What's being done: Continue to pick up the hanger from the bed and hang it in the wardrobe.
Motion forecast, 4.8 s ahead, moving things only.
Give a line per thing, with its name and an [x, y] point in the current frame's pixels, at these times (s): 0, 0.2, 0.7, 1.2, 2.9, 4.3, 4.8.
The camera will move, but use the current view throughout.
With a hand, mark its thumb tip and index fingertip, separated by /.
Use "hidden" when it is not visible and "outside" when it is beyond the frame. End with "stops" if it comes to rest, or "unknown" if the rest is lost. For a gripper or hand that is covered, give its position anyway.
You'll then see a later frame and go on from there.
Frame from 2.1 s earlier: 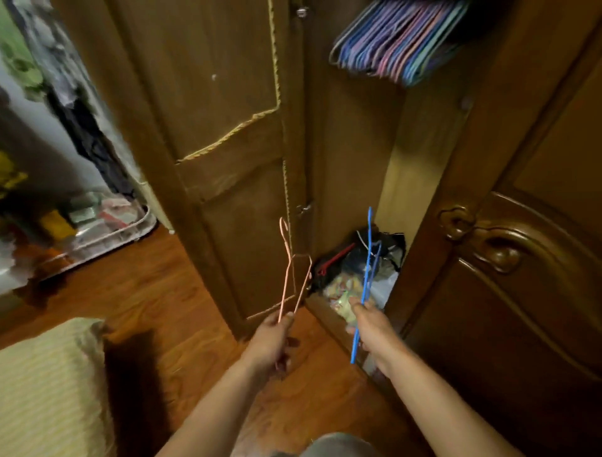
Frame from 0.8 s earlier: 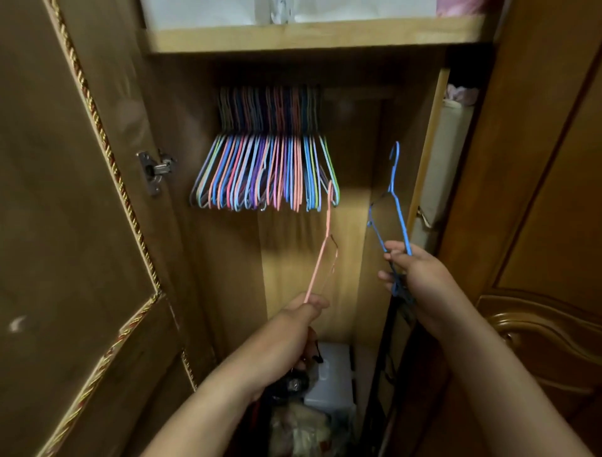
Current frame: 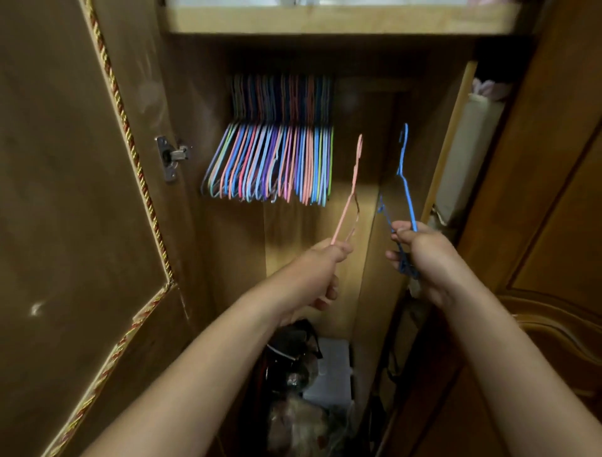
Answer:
pink wire hanger: [351, 201] [362, 148] [347, 130] [336, 142] hidden hidden hidden
dark blue wire hanger: [404, 193] [415, 155] [401, 153] [378, 127] hidden hidden hidden
left hand: [342, 248]/[355, 250] [368, 183]/[375, 187] [356, 150]/[352, 159] [334, 171]/[330, 166] unknown
right hand: [399, 229]/[390, 223] [408, 196]/[398, 192] [397, 193]/[387, 192] [372, 140]/[367, 147] unknown

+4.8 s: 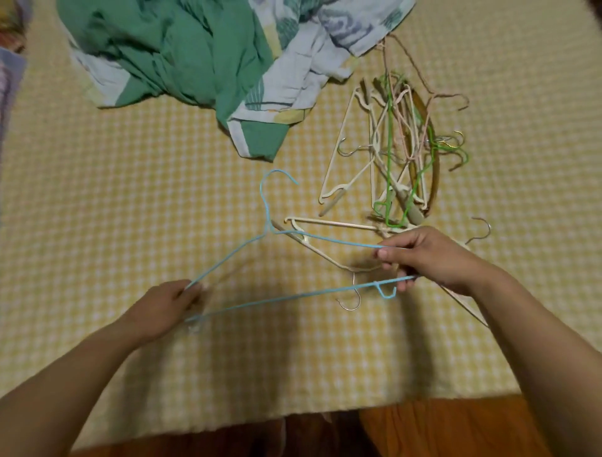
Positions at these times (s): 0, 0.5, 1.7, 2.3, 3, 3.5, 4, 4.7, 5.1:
light blue wire hanger: [287, 259] [203, 198] [426, 170] [465, 172] [430, 194] [406, 215] outside [580, 331] hidden
green wire hanger: [403, 160] [406, 159] outside outside outside outside outside hidden outside
left hand: [202, 284]/[198, 306] [172, 271]/[195, 271] [323, 305]/[338, 282] [347, 296]/[365, 283] [331, 314]/[351, 302] [319, 323]/[341, 317] [461, 271]/[482, 221] [377, 315]/[376, 333] unknown
right hand: [378, 254]/[373, 259] [403, 204]/[396, 212] outside outside outside outside outside unknown

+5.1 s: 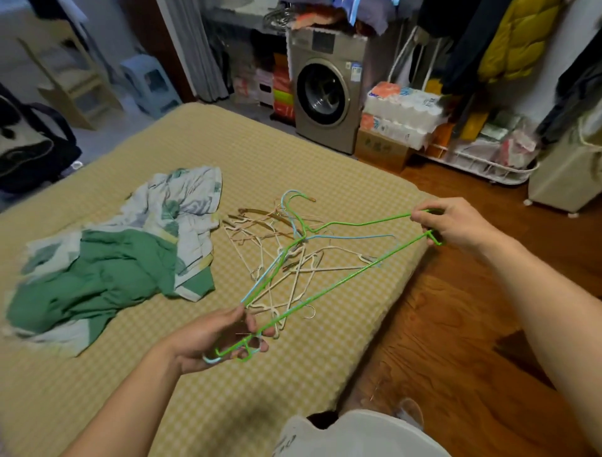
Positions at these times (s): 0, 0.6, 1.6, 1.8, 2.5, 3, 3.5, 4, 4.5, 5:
light blue wire hanger: [292, 259] [373, 279] outside hidden hidden hidden hidden hidden hidden hidden
green wire hanger: [320, 259] [381, 278] outside hidden hidden hidden hidden hidden hidden hidden
left hand: [253, 303]/[255, 328] [364, 327]/[372, 337] outside outside unknown
right hand: [411, 216]/[411, 219] [355, 314]/[345, 310] outside unknown

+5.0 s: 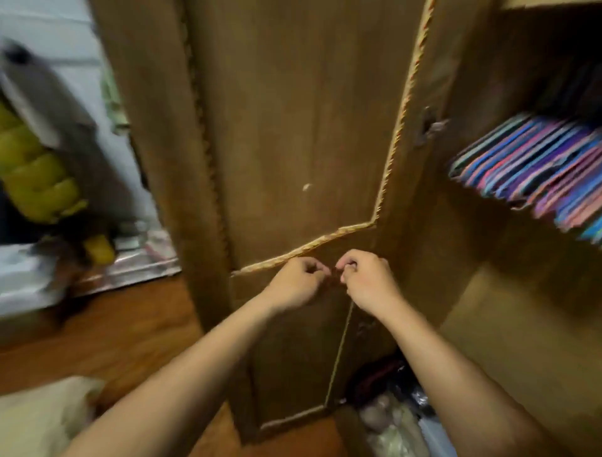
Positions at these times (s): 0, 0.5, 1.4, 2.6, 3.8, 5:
left hand: [324, 274]/[330, 281] outside outside outside outside [410, 177]/[424, 157]
right hand: [350, 265]/[338, 272] outside outside outside outside outside

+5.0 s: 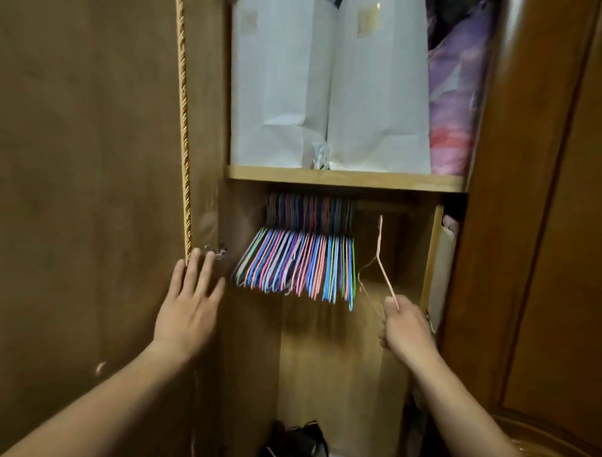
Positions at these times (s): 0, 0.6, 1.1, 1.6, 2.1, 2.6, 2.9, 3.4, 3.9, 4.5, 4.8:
pale pink wire hanger: [378, 269] [356, 251] [361, 270] hidden hidden hidden hidden hidden hidden hidden hidden
left hand: [213, 306]/[216, 283] [220, 303]/[224, 276] [212, 371]/[204, 351] unknown
right hand: [390, 296]/[379, 305] [354, 264]/[357, 268] [275, 318]/[267, 304] unknown

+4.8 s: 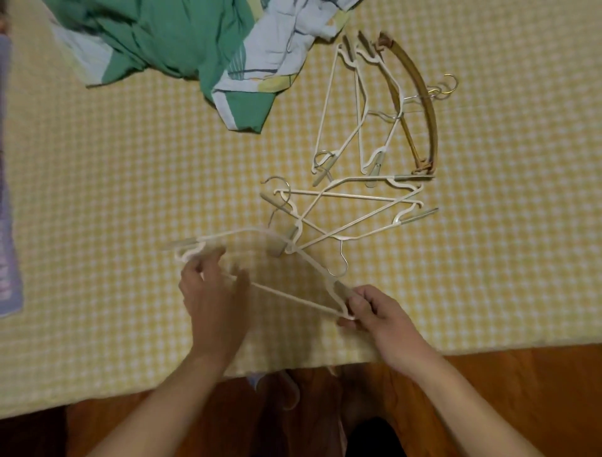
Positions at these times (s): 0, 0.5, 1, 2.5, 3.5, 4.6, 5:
white plastic hanger: [268, 262] [201, 251] [180, 263] outside outside hidden hidden
left hand: [245, 272]/[226, 253] [212, 309]/[220, 295] [168, 337]/[175, 318] unknown
right hand: [350, 295]/[344, 305] [320, 243]/[320, 248] [314, 220]/[321, 219] unknown

